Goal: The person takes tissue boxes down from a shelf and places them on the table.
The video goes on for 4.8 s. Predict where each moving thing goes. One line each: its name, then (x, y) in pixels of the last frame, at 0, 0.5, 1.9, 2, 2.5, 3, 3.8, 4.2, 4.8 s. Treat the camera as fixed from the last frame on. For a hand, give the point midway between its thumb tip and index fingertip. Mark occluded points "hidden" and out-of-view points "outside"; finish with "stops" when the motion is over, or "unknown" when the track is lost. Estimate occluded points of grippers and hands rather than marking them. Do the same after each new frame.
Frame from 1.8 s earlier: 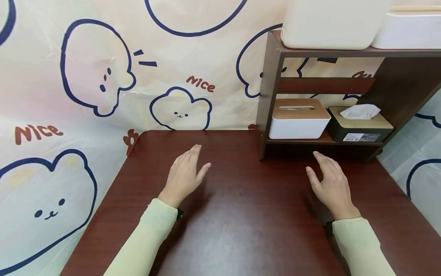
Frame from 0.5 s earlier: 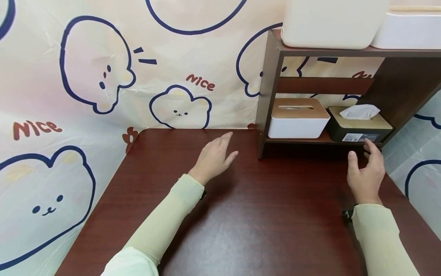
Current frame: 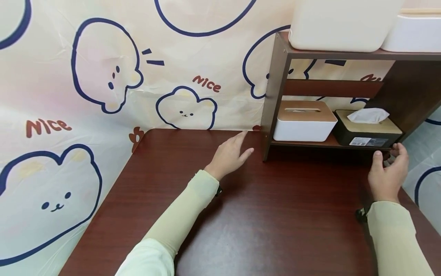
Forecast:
brown wooden shelf: (349, 98) (349, 98) (349, 99) (350, 98) (347, 99) (343, 100) (328, 100) (319, 100) (304, 101)
long white tissue box with light wooden lid: (417, 32) (417, 32) (431, 33) (431, 32) (431, 32) (426, 32) (407, 33) (394, 34) (373, 34)
left hand: (245, 140) (258, 137) (268, 129) (268, 129) (266, 129) (260, 130) (245, 131) (237, 131) (225, 132)
right hand: (384, 146) (401, 142) (403, 130) (402, 130) (401, 132) (397, 134) (381, 136) (372, 137) (359, 137)

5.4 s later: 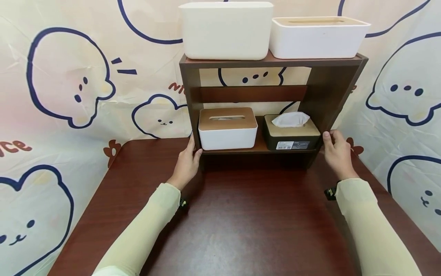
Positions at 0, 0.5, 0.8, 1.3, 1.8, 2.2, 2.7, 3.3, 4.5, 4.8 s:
brown wooden shelf: (266, 103) (256, 104) (249, 104) (241, 104) (233, 103) (228, 103) stops
long white tissue box with light wooden lid: (318, 38) (306, 39) (298, 39) (287, 38) (278, 38) (271, 37) (265, 36) stops
left hand: (194, 140) (185, 141) (180, 141) (172, 142) (167, 142) (162, 142) (160, 141) (159, 140) (160, 145) (163, 153)
right hand: (321, 134) (313, 135) (307, 135) (299, 133) (292, 132) (287, 131) (284, 130) stops

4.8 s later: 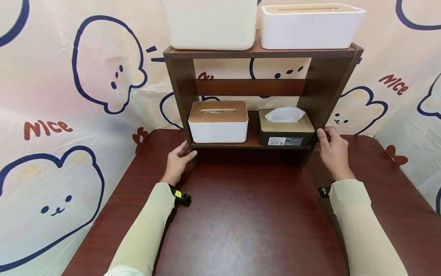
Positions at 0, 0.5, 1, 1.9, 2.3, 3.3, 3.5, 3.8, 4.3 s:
right hand: (316, 132) (317, 129) (318, 125) (329, 111) (331, 106) (340, 89) (343, 84) (347, 78) (348, 69)

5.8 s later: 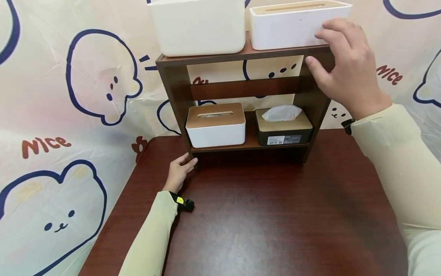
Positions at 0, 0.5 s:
right hand: (310, 43) (305, 34)

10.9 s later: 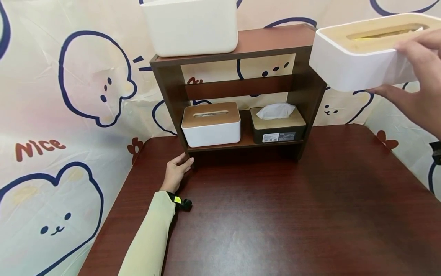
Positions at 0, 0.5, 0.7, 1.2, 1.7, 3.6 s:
long white tissue box with light wooden lid: (378, 51) (382, 59) (384, 62) (387, 72) (390, 81) (378, 106)
right hand: (381, 60) (385, 69) (386, 73) (389, 83) (391, 92) (374, 114)

